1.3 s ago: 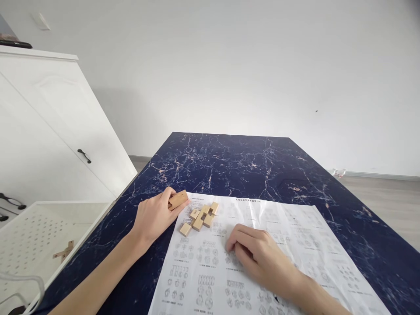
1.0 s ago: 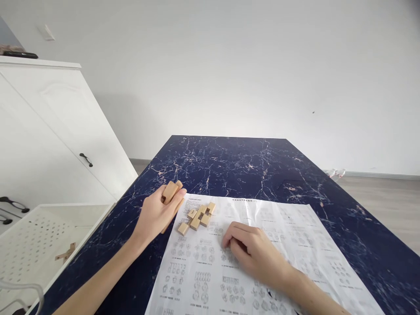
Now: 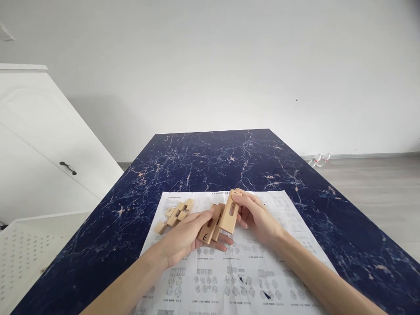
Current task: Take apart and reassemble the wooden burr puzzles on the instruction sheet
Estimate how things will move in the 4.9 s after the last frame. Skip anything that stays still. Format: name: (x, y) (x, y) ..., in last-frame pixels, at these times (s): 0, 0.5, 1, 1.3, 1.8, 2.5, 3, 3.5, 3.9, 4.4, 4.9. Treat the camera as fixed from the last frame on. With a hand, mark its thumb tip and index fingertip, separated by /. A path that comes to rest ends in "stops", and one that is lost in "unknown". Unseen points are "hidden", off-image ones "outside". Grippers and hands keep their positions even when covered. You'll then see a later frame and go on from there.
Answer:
light wooden slat with oval slot: (231, 212) (233, 206) (235, 202) (235, 201) (240, 197) (241, 198) (237, 187) (224, 190) (222, 192) stops
light wooden slat with side notch: (219, 223) (220, 225) (222, 224) (224, 224) (223, 221) (225, 222) (208, 203) (209, 205) stops
darker wooden slat with cross slot: (209, 225) (213, 223) (213, 223) (215, 217) (230, 242) stops
left hand: (218, 206)/(232, 215) (228, 236)/(237, 221) (226, 225)/(228, 211) (224, 222)/(223, 229) (224, 227)/(225, 232) (223, 228)/(228, 229) (207, 207)/(210, 219) (208, 214)/(213, 217) (210, 213)/(215, 219) stops
right hand: (231, 194)/(238, 210) (235, 188)/(239, 205) (237, 186)/(241, 204) (238, 186)/(242, 204) (243, 184)/(248, 202) (243, 186)/(249, 205) (242, 186)/(240, 197) (228, 196)/(220, 191) (225, 200)/(217, 189) (225, 203)/(217, 191) (228, 198)/(216, 191)

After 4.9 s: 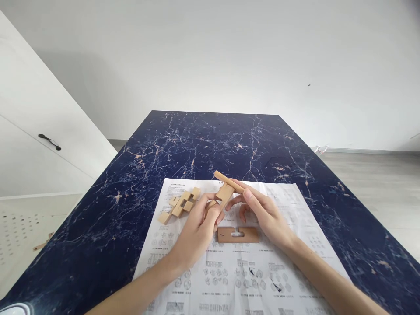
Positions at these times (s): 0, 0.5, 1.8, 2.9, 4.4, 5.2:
light wooden slat with oval slot: (232, 184) (232, 184) (229, 185) (231, 189) stops
left hand: (221, 202)/(226, 208) (219, 203)/(223, 211) (219, 205)/(220, 217) (220, 211)/(215, 221) (223, 210)/(217, 222) (222, 206)/(216, 223)
right hand: (243, 190)/(227, 181) (243, 190)/(227, 181) (239, 198)/(227, 181) (241, 198)/(225, 184) (240, 201)/(223, 184) (237, 205)/(223, 186)

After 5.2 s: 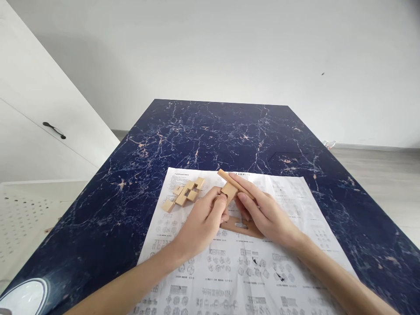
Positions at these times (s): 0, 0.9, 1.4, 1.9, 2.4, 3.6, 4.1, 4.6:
light wooden slat with oval slot: (234, 182) (233, 180) (232, 181) (231, 183) (226, 188) (226, 187) (216, 177) (218, 177)
light wooden slat with side notch: (226, 194) (223, 191) (222, 192) (222, 193) (224, 187) (224, 185) (216, 175) (218, 175)
darker wooden slat with cross slot: (241, 226) (241, 226) (241, 226) (241, 226) (241, 226) (241, 226) (239, 226) (248, 218)
left hand: (226, 195)/(219, 212) (225, 191)/(219, 209) (223, 193)/(217, 209) (224, 194)/(216, 210) (224, 192)/(217, 208) (224, 189)/(219, 205) (219, 187)/(216, 204) (222, 188)/(224, 200)
right hand: (241, 195)/(227, 175) (243, 191)/(236, 191) (243, 193)/(235, 194) (243, 194)/(234, 194) (238, 201)/(229, 199) (236, 200)/(233, 193) (227, 226)/(236, 224) (241, 204)/(243, 216)

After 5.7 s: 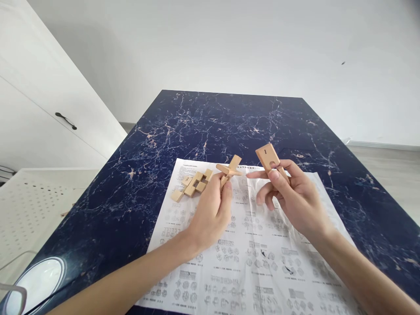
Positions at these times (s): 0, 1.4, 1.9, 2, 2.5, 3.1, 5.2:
light wooden slat with oval slot: (228, 171) (244, 184) (244, 184) (243, 183) (241, 181) (238, 177) (307, 160)
light wooden slat with side notch: (230, 169) (247, 177) (247, 179) (247, 179) (244, 178) (235, 178) (313, 161)
darker wooden slat with cross slot: (273, 166) (249, 187) (247, 185) (246, 184) (243, 179) (239, 178) (305, 161)
left hand: (231, 182)/(234, 190) (243, 198)/(245, 188) (237, 195)/(240, 200) (238, 194)/(240, 201) (238, 191)/(242, 197) (236, 195)/(236, 178) (247, 208)/(247, 191)
right hand: (270, 170)/(269, 172) (257, 200)/(253, 173) (252, 196)/(250, 170) (252, 194)/(251, 169) (252, 189)/(252, 174) (251, 192)/(251, 187) unknown

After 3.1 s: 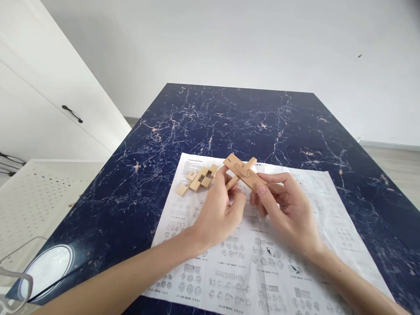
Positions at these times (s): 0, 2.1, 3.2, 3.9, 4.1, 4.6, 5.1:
light wooden slat with oval slot: (243, 172) (314, 157) stops
light wooden slat with side notch: (241, 173) (322, 158) stops
darker wooden slat with cross slot: (245, 173) (314, 158) stops
notched wooden block with printed end: (186, 183) (186, 183) hidden hidden hidden hidden (229, 203)
notched wooden block: (199, 179) (199, 179) (199, 179) (202, 180) (212, 181) (225, 192) (237, 204)
notched wooden block: (210, 176) (210, 176) (210, 176) (209, 180) (220, 183) (253, 203) (252, 208)
left hand: (242, 191)/(242, 173) (253, 203)/(254, 186) (216, 203)/(218, 163) (229, 198)/(220, 172) (243, 202)/(230, 175) (278, 225)/(261, 190) (253, 241)/(247, 182)

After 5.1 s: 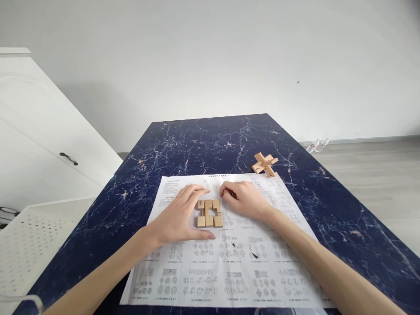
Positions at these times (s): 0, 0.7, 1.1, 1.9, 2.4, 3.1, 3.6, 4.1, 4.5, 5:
notched wooden block with printed end: (201, 214) (192, 204) (196, 206) (226, 186) (225, 186) (225, 187) (216, 183) (218, 186) (217, 188) (209, 190)
notched wooden block: (209, 214) (195, 216) stops
notched wooden block: (217, 214) (215, 214) (215, 214) (215, 214) (209, 216) (178, 200) (187, 195) (199, 203) (184, 201) (189, 197)
left hand: (218, 240)/(213, 193) (199, 219)/(196, 191) (202, 222)/(197, 190) (214, 241)/(217, 207) (209, 231)/(215, 226) (174, 186)/(187, 205) (190, 200)/(198, 193) (197, 206)/(202, 210) (183, 190)/(193, 204) (193, 201)/(201, 197)
right hand: (227, 193)/(222, 199) (224, 196)/(218, 199) (214, 201)/(212, 201) (226, 174)/(223, 178) (227, 174)/(224, 178) (229, 175)/(225, 179) (224, 180)/(220, 178) (228, 176)/(225, 189) (226, 177)/(224, 189) (216, 189)/(217, 193)

